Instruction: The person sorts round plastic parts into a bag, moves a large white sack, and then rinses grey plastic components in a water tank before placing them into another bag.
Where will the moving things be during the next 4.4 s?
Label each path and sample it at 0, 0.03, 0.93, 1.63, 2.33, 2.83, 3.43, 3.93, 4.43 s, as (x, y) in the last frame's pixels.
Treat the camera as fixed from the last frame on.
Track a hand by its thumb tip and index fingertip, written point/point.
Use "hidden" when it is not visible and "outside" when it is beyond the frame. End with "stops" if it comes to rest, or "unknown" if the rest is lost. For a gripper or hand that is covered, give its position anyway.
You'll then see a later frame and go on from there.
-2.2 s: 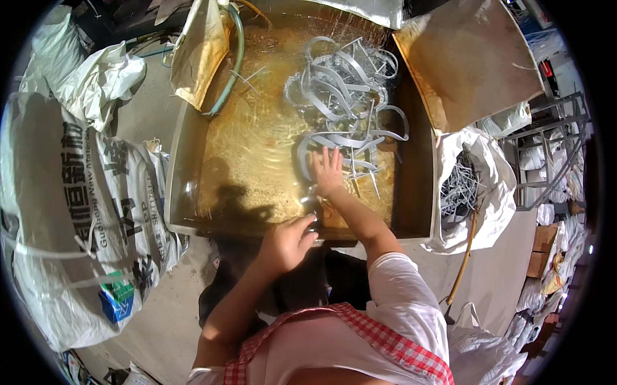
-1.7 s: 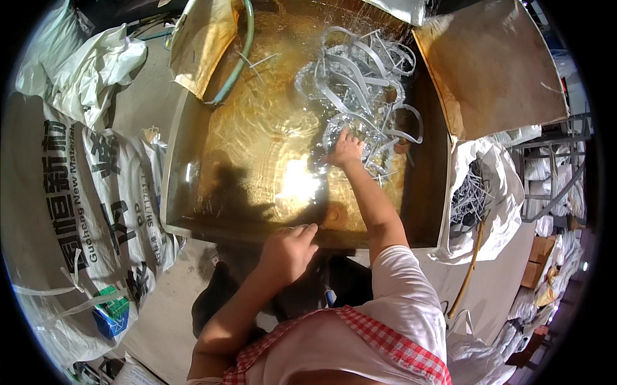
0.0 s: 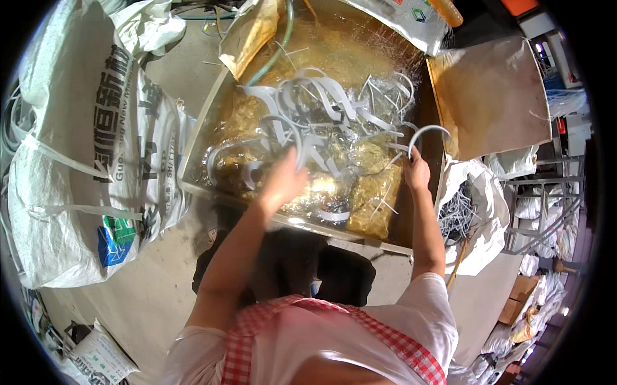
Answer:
bunch of curved grey plastic strips: (289, 133) (293, 132) (318, 192) (300, 202) (275, 137) (267, 138) (219, 132) (268, 130) (297, 164)
left hand: (308, 170)/(302, 142) (307, 173)/(301, 145) (337, 222)/(349, 205) (324, 245)/(331, 235) (298, 166)/(296, 149) (285, 179)/(284, 147) (220, 177)/(240, 127) (288, 161)/(285, 150) (307, 184)/(317, 170)
right hand: (408, 160)/(412, 150) (404, 162)/(407, 150) (288, 126)/(275, 117) (278, 133)/(276, 128) (399, 144)/(395, 143) (366, 127)/(369, 120) (326, 139)/(325, 135) (385, 108)/(380, 104) (314, 140)/(294, 117)

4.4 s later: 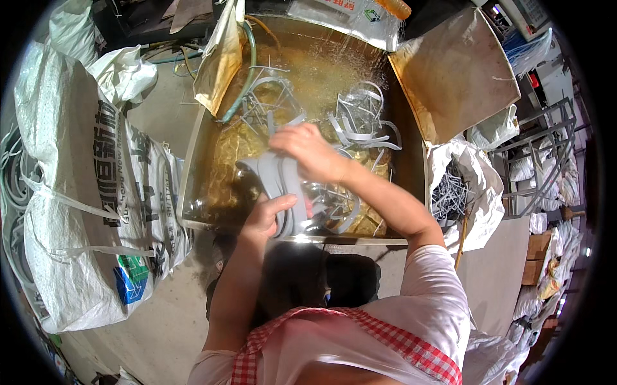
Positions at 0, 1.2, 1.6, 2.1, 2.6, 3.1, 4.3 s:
bunch of curved grey plastic strips: (281, 183) (261, 177) (265, 181) (264, 180) (263, 182) (262, 182) (290, 209)
curved grey plastic strip: (359, 141) (361, 130) (359, 113) (361, 119) (341, 119) (351, 112) hidden
left hand: (293, 198)/(300, 183) (284, 207)/(277, 189) (286, 208)/(280, 192) (280, 208)/(275, 194) (279, 206)/(273, 193) (274, 209)/(270, 194) (265, 215)/(320, 199)
right hand: (292, 157)/(269, 141) (348, 129)/(368, 141) (328, 136)/(333, 132) (355, 112)/(366, 124) (345, 107)/(341, 110) (347, 108)/(352, 106) (278, 166)/(259, 149)

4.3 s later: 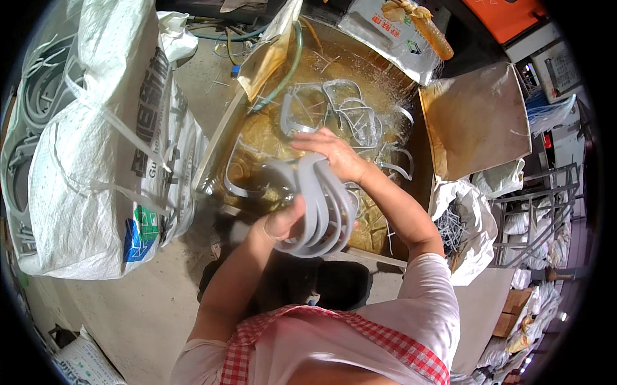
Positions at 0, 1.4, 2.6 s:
bunch of curved grey plastic strips: (316, 205) (290, 134) (371, 139)
left hand: (303, 203)/(348, 201) (289, 161)/(281, 153) (330, 168)/(325, 143)
right hand: (309, 164)/(297, 143) (384, 177)/(333, 161) (374, 187)/(384, 168)

